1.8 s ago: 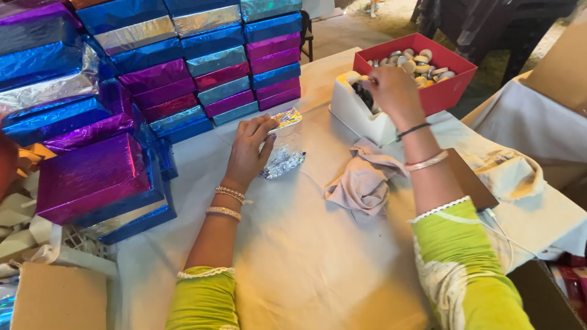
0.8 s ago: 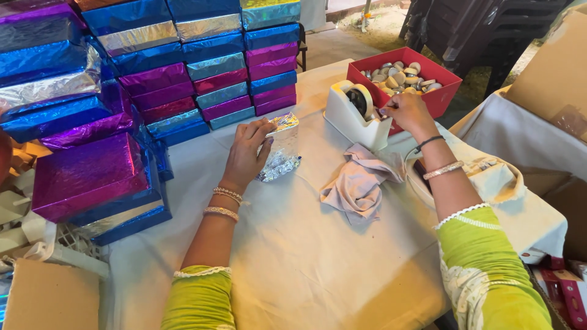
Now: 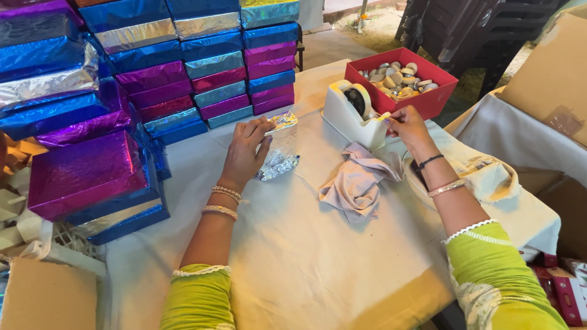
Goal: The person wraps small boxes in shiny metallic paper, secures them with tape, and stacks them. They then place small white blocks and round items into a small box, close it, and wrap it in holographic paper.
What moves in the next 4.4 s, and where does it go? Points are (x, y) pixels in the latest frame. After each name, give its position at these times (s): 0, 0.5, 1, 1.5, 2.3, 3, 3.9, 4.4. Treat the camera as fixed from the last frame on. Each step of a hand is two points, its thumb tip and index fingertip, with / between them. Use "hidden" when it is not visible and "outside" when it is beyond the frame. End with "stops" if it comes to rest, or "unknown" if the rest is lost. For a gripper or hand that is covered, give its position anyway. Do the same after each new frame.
small box wrapped in silver foil paper: (279, 145) (278, 145) (278, 145) (278, 145) (279, 148) (279, 145) (262, 114) (263, 109)
strip of clear tape: (382, 116) (383, 116) (385, 117) (365, 122) (278, 120) (283, 120) hidden hidden
left hand: (270, 141)/(272, 125) (269, 140)/(272, 125) (269, 140)/(272, 125) (269, 140)/(273, 126) (271, 139)/(275, 126) (271, 140)/(272, 122) (241, 119)/(225, 100) (252, 137)/(235, 123)
right hand: (387, 120)/(393, 116) (385, 119)/(387, 124) (384, 119)/(386, 122) (368, 125)/(374, 122) (284, 116)/(287, 115) (286, 121)/(287, 108) (312, 101)/(304, 98) (288, 117)/(289, 95)

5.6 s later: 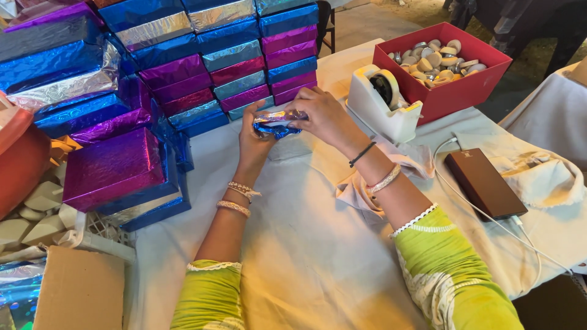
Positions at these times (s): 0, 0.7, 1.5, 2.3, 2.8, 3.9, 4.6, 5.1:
left hand: (284, 132)/(265, 102) (287, 124)/(280, 114) (274, 119)/(270, 116) (270, 107)/(268, 111) (261, 116)/(264, 104) (272, 127)/(259, 129) (270, 122)/(269, 119) (263, 123)/(273, 120)
right hand: (291, 128)/(287, 112) (303, 126)/(300, 114) (295, 123)/(303, 91) (282, 132)/(291, 121) (286, 131)/(288, 120) (288, 129)/(283, 121) (290, 128)/(284, 112) (293, 125)/(281, 112)

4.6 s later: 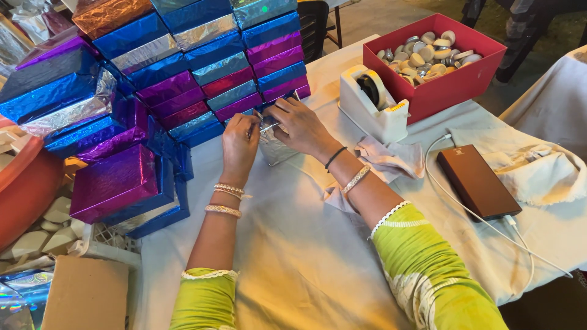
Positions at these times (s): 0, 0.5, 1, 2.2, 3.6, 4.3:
left hand: (258, 125)/(256, 122) (252, 126)/(261, 123) (228, 131)/(231, 124) (270, 131)/(265, 117) (279, 130)/(275, 113) (254, 115)/(240, 92)
right hand: (276, 130)/(268, 115) (279, 126)/(265, 115) (275, 127)/(268, 122) (285, 106)/(274, 99) (287, 104)/(282, 96) (286, 102)/(283, 85)

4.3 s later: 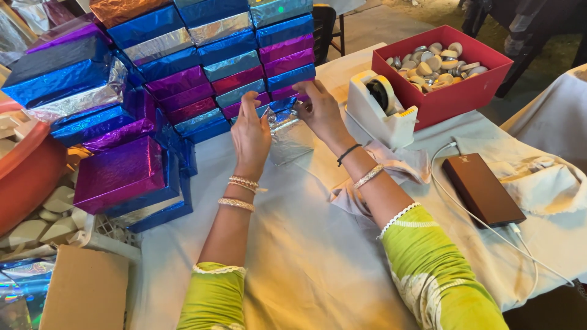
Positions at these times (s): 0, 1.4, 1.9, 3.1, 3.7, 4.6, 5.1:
left hand: (264, 116)/(253, 93) (272, 116)/(266, 107) (269, 120)/(272, 117) (278, 134)/(272, 119) (274, 134)/(276, 117) stops
right hand: (297, 105)/(295, 88) (292, 108)/(293, 98) (296, 114)/(297, 109) (294, 124)/(297, 112) (296, 120)/(301, 106) (396, 102)/(404, 99) (409, 102)/(416, 95)

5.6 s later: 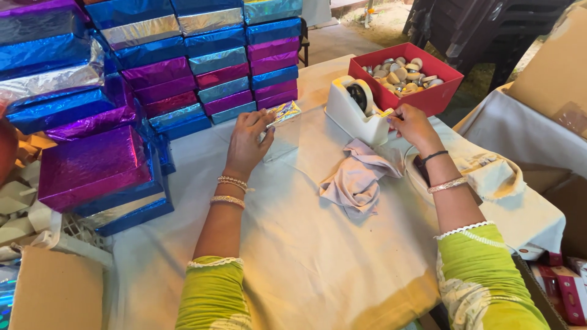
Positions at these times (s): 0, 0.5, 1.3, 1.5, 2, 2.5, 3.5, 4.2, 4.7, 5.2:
strip of clear tape: (384, 113) (385, 113) (294, 104) (283, 108) (282, 111) (283, 112) hidden hidden hidden hidden
right hand: (388, 119)/(392, 119) (388, 121)/(388, 124) (302, 102)/(307, 103) (287, 99)/(293, 98) (291, 107)/(293, 103) (289, 111)/(295, 99) (342, 77)/(349, 76) (382, 105)/(388, 103) (385, 99)/(391, 97) (396, 118)/(397, 114)

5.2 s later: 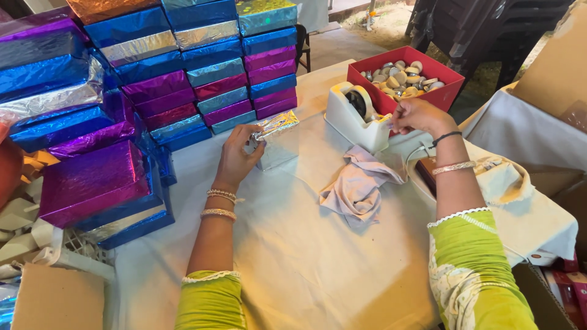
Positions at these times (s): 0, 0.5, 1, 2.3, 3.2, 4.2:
strip of clear tape: hidden hidden (373, 112) (380, 110) (386, 118) (308, 116)
right hand: (395, 124)/(396, 121) (375, 105)/(387, 110) (371, 115)/(382, 112) (396, 113)/(395, 112) (389, 122)/(387, 127) (321, 118)/(325, 117)

